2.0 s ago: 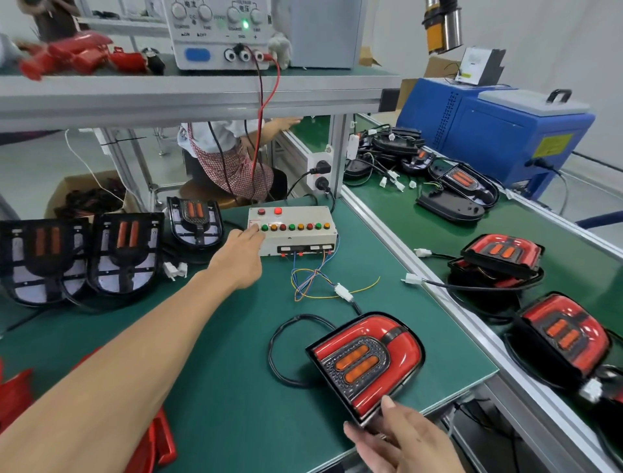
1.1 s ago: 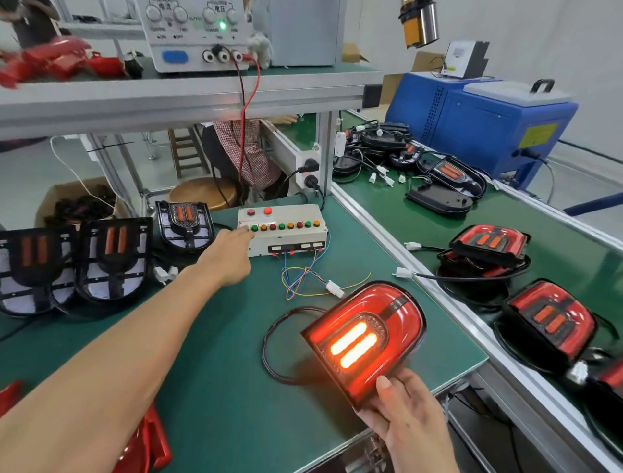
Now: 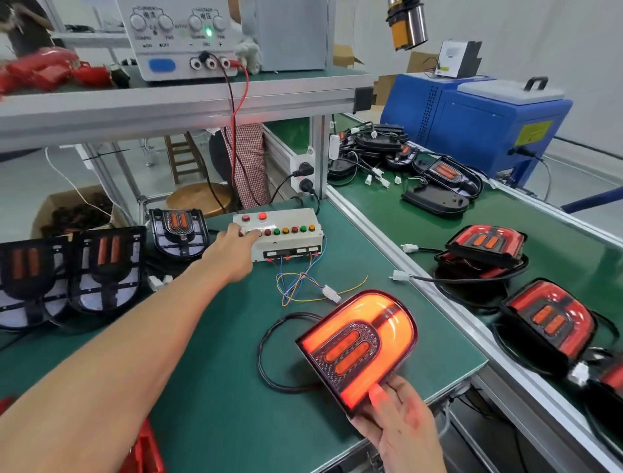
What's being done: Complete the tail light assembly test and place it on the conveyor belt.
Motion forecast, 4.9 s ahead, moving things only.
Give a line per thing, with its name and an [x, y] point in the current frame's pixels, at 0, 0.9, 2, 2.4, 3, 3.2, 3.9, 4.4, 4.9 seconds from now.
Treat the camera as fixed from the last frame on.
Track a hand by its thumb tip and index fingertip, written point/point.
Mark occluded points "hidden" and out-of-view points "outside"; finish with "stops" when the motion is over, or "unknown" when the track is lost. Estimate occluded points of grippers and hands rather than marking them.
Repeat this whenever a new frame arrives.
left hand: [239, 258]/[257, 229] [238, 257]/[257, 229] [279, 251]/[302, 224] [278, 253]/[302, 225] [298, 235]/[306, 222] [341, 284]/[345, 274] [330, 290]/[330, 279] [329, 285]/[323, 279] [325, 288]/[318, 276]
right hand: [365, 387]/[366, 377] [364, 386]/[366, 375] [362, 383]/[366, 374] [366, 390]/[365, 378] [365, 388]/[366, 378] [370, 387]/[366, 380] [398, 348]/[400, 375] [322, 297]/[339, 294] [322, 289]/[338, 290]

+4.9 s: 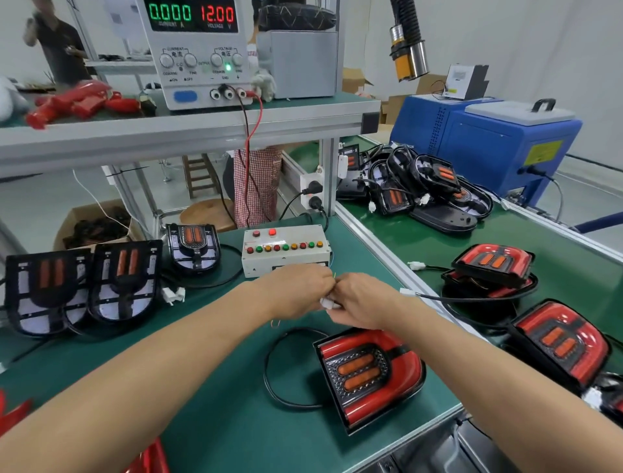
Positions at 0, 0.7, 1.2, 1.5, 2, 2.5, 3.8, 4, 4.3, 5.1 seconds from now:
red tail light assembly: [369, 375] [369, 375] [369, 375] [369, 375] [369, 375] [366, 358] [417, 358] [423, 344] [431, 347] [591, 316]
white test connector with colored wires: [326, 302] [318, 303] [316, 307] [298, 312] [319, 324] stops
left hand: [331, 303]/[325, 292] [320, 306]/[317, 297] [315, 307]/[315, 298] [297, 308]/[302, 303] [301, 339]/[305, 337] [319, 370]/[314, 355] [364, 392]/[398, 340] [373, 360]/[395, 369] [381, 336]/[401, 351] [518, 340]/[531, 325]
right hand: [328, 305]/[343, 306] [315, 312]/[335, 307] [319, 313]/[337, 311] [318, 310]/[337, 303] [430, 346]/[427, 359] [370, 374]/[358, 395] [439, 407]/[410, 397] [450, 392]/[420, 377] [459, 392]/[429, 369] outside/[605, 346]

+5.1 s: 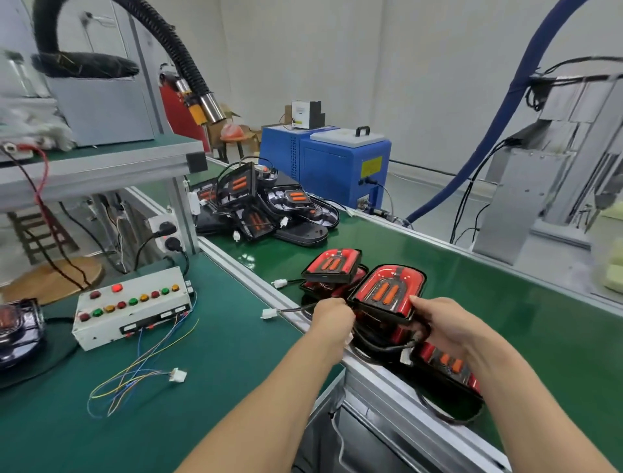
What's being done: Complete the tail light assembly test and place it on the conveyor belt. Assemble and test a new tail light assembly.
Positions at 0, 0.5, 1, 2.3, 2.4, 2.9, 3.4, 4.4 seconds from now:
black tail light housing: outside outside outside outside outside outside outside [59, 419]
left hand: [345, 327]/[349, 312] [350, 320]/[352, 296] [324, 324]/[324, 308] outside outside outside outside outside
right hand: [409, 300]/[401, 311] [409, 305]/[403, 319] [407, 304]/[403, 312] outside outside outside outside [95, 363]/[64, 387]

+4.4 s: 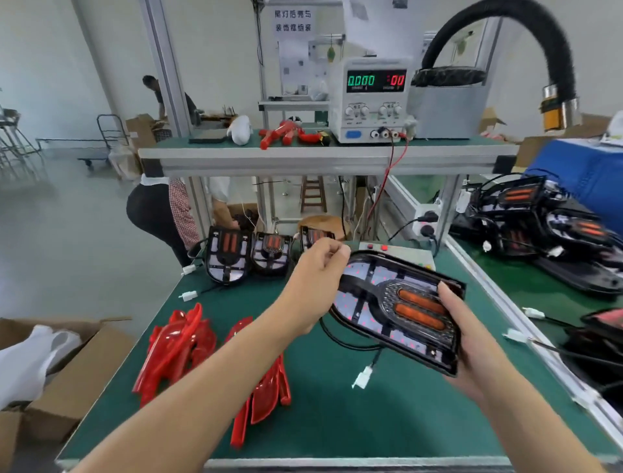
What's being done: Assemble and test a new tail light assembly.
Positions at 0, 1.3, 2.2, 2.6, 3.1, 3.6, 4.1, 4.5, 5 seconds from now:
black tail light housing: [399, 310] [367, 367] [361, 364] [361, 364] [361, 364] [361, 364] [364, 364] [371, 368] [374, 367]
curved red lens cover: hidden hidden [290, 308] [337, 319] [368, 312] [364, 335] [367, 337] [375, 341] [376, 340]
left hand: [346, 246]/[349, 260] [254, 318]/[251, 323] [284, 310]/[284, 305] [325, 314]/[319, 305] [334, 321]/[334, 296] [333, 335]/[330, 326] [336, 323]/[330, 331] [353, 329]/[346, 341] [354, 329]/[354, 326]
right hand: [433, 289]/[399, 293] [399, 341]/[401, 369] [375, 353]/[377, 341] [340, 366]/[346, 344] [406, 319]/[400, 324] [395, 350]/[394, 346] [407, 351]/[398, 339] [411, 361]/[405, 348] [413, 354]/[408, 346]

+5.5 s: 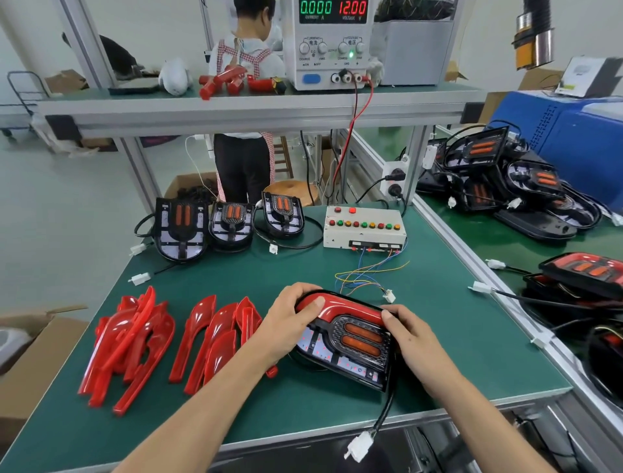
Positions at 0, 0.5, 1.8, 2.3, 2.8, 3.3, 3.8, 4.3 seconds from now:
black tail light housing: [345, 338] [343, 336] [343, 336] [335, 332] [333, 327] [332, 322] [338, 321] [335, 324]
curved red lens cover: [348, 307] [346, 305] [349, 305] [342, 302] [326, 300] [328, 288] [334, 291] [345, 296]
left hand: [321, 299]/[323, 294] [321, 300]/[320, 291] [318, 300]/[327, 288] [312, 295]/[321, 284] [314, 287]/[318, 274] [316, 280]/[331, 287] [319, 277]/[328, 279] [314, 290]/[320, 291]
right hand: [383, 311]/[372, 313] [379, 311]/[366, 312] [388, 310]/[374, 303] [381, 289]/[382, 276] [315, 280]/[319, 297] [326, 267]/[323, 279] [322, 271]/[317, 274] [358, 299]/[342, 298]

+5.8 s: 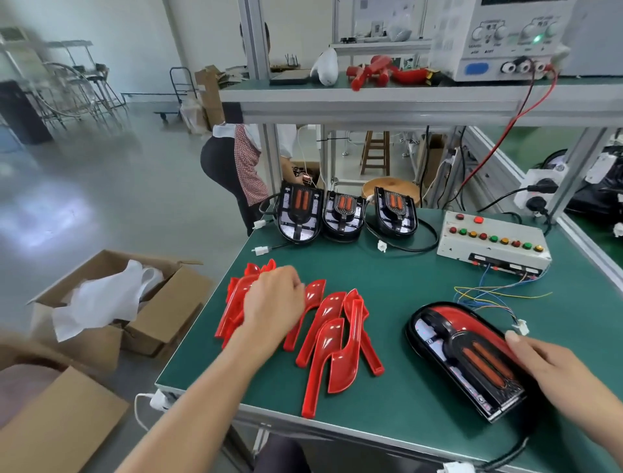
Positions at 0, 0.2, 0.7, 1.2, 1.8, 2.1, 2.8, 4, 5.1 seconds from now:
black tail light housing: [469, 359] [468, 358] [472, 358] [474, 359] [497, 364] [497, 364] [497, 353] [508, 360] [511, 362]
curved red lens cover: [471, 325] [472, 324] [475, 324] [477, 324] [487, 328] [487, 328] [491, 330] [501, 335] [501, 335]
curved red lens cover: hidden hidden [275, 300] [284, 303] [465, 316] [457, 347] [452, 357] [459, 367] [467, 373]
left hand: [297, 283]/[297, 292] [283, 303]/[276, 311] [282, 313]/[265, 313] [288, 301]/[282, 312] [449, 307]/[457, 318] [407, 297]/[399, 321] [432, 313]/[414, 331] [448, 329]/[424, 328] [453, 323]/[432, 318]
right hand: [508, 332]/[487, 344] [507, 333]/[491, 345] [518, 335]/[495, 350] [516, 341]/[497, 355] [475, 354]/[478, 357] [468, 376]/[487, 380] [456, 393]/[478, 389] [495, 395]/[516, 424] [493, 396]/[513, 424]

